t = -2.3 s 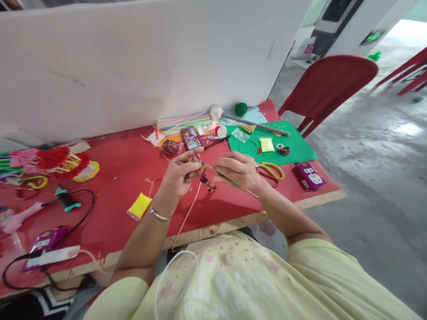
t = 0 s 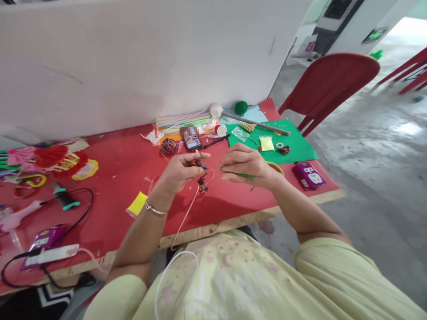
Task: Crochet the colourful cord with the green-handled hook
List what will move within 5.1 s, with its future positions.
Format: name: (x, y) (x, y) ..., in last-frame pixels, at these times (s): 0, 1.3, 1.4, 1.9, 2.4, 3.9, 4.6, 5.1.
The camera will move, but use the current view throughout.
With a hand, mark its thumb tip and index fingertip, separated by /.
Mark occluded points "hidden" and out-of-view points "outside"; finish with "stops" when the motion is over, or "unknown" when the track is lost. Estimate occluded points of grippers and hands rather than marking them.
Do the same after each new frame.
green-handled crochet hook: (245, 175) (218, 158) (218, 158) (222, 159) (230, 158) (226, 180) (227, 166) (226, 167)
multicoloured crocheted cord: (202, 178) (209, 175) (208, 173) (208, 175) (206, 177) (205, 174) (213, 179) (206, 174)
right hand: (223, 180)/(221, 175) (215, 144)/(209, 160) (214, 144)/(209, 160) (213, 152)/(211, 163) (215, 156)/(211, 165) (208, 179)/(205, 174) (221, 158)/(215, 171) (216, 158)/(208, 165)

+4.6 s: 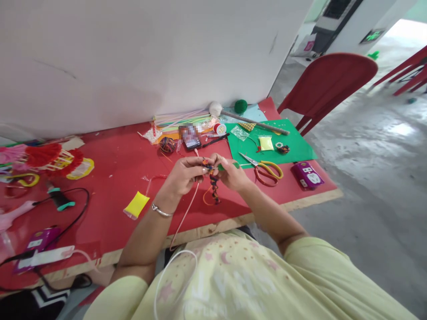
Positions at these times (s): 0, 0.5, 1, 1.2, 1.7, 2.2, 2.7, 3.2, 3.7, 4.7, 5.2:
green-handled crochet hook: (228, 166) (227, 167) (224, 178) (226, 170) (229, 168) (230, 168) (226, 171) (229, 173) (233, 179) (225, 171) (227, 175)
multicoloured crocheted cord: (213, 179) (206, 174) (205, 171) (204, 170) (202, 171) (204, 175) (207, 170) (201, 175) (198, 175) (203, 170) (198, 175)
left hand: (210, 170)/(211, 161) (208, 166)/(207, 160) (207, 159)/(203, 150) (208, 163)/(206, 151) (205, 164)/(202, 149) (206, 166)/(203, 151) (208, 161)/(204, 149) (203, 163)/(202, 153) (203, 165)/(203, 157) (203, 162)/(204, 150) (201, 166)/(204, 153)
right hand: (222, 158)/(216, 171) (217, 158)/(208, 165) (215, 166)/(207, 166) (218, 167)/(208, 168) (222, 164)/(209, 168) (223, 165)/(210, 169) (223, 169)/(208, 167) (219, 178)/(210, 168) (215, 179)/(215, 173) (220, 167)/(209, 169) (216, 179)/(210, 169)

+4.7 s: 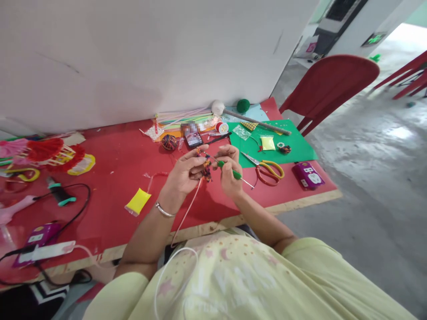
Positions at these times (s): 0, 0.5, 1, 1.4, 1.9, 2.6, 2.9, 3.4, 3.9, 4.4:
green-handled crochet hook: (229, 170) (231, 173) (242, 173) (234, 167) (230, 158) (241, 155) (239, 161) (232, 178) (233, 175) (242, 165)
left hand: (207, 160)/(208, 148) (205, 164)/(207, 151) (206, 168)/(211, 156) (213, 160)/(209, 142) (210, 160)/(207, 153) (209, 161)/(208, 155) (207, 158)/(207, 152) (208, 165)/(208, 151) (205, 172)/(208, 166) (213, 172)/(213, 164)
right hand: (225, 165)/(212, 167) (220, 177)/(214, 167) (227, 176)/(222, 172) (228, 154)/(217, 160) (225, 147)/(213, 156) (224, 157)/(221, 165) (221, 160)/(218, 165) (214, 171)/(209, 169) (215, 175)/(212, 179) (223, 164)/(219, 173)

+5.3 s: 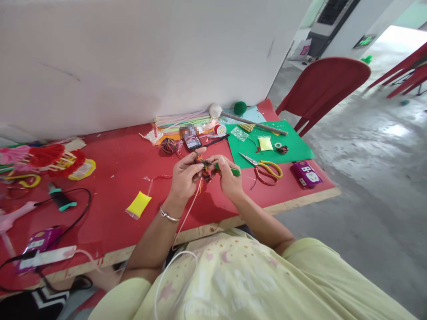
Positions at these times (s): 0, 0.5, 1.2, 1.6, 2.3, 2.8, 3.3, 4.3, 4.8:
green-handled crochet hook: (227, 170) (229, 166) (231, 166) (232, 167) (233, 164) (233, 165) (234, 165) (236, 168) (238, 170)
multicoloured crocheted cord: (206, 171) (203, 170) (206, 169) (205, 170) (207, 174) (210, 172) (209, 171) (211, 173) (212, 177)
left hand: (204, 165)/(205, 150) (201, 162)/(201, 150) (202, 160)/(201, 152) (202, 161)/(201, 153) (203, 162)/(203, 155) (205, 161)/(202, 159) (205, 159)/(201, 160) (206, 160)/(205, 161) (210, 164)/(210, 165)
right hand: (219, 157)/(208, 161) (221, 153)/(210, 159) (222, 154)/(211, 160) (223, 154)/(213, 161) (223, 154)/(216, 160) (223, 154)/(216, 161) (223, 155)/(215, 161) (225, 156)/(216, 163) (228, 158)/(215, 162)

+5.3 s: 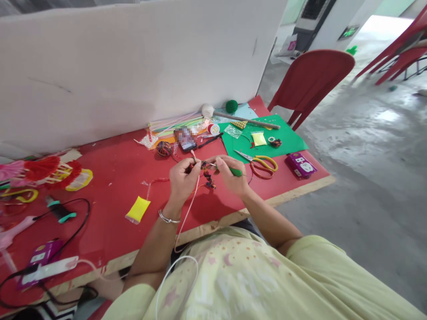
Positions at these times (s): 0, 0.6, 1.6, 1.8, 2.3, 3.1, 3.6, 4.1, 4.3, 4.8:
green-handled crochet hook: (230, 170) (226, 157) (202, 121) (191, 112) (192, 113) (197, 116) stops
multicoloured crocheted cord: (207, 175) (205, 165) (187, 139) (184, 139) (183, 136) (187, 137) (188, 136) (184, 132) stops
left hand: (199, 163)/(201, 165) (200, 157)/(200, 154) (183, 127)/(176, 126) (176, 123)/(168, 123) (177, 122)/(170, 123) (180, 123)/(174, 123) (177, 121)/(173, 122) (177, 120)/(172, 122) (176, 120)/(172, 122) (180, 122)/(175, 122)
right hand: (218, 159)/(207, 164) (216, 145)/(206, 153) (187, 115)/(188, 133) (182, 129)/(180, 128) (182, 126)/(180, 129) (183, 124)/(188, 135) (183, 128)/(183, 131) (183, 125)/(181, 129) (183, 125)/(181, 128) (185, 130)/(184, 130)

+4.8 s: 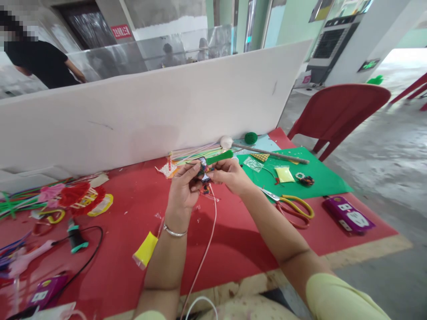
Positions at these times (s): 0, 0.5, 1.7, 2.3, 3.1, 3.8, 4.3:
green-handled crochet hook: (220, 157) (219, 156) (225, 164) (225, 171) (224, 170) (234, 170) (222, 187)
multicoloured crocheted cord: (205, 175) (203, 173) (211, 180) (207, 179) (203, 182) (214, 192) (198, 172)
left hand: (201, 165)/(196, 163) (203, 165)/(198, 164) (206, 171)/(202, 167) (205, 168)/(185, 143) (203, 178)/(198, 155) (205, 183)/(205, 163) (196, 172)/(193, 155)
right hand: (206, 174)/(205, 172) (207, 170)/(208, 172) (212, 163)/(212, 169) (210, 162)/(209, 177) (217, 160)/(210, 172) (218, 170)/(212, 178) (206, 178)/(204, 180)

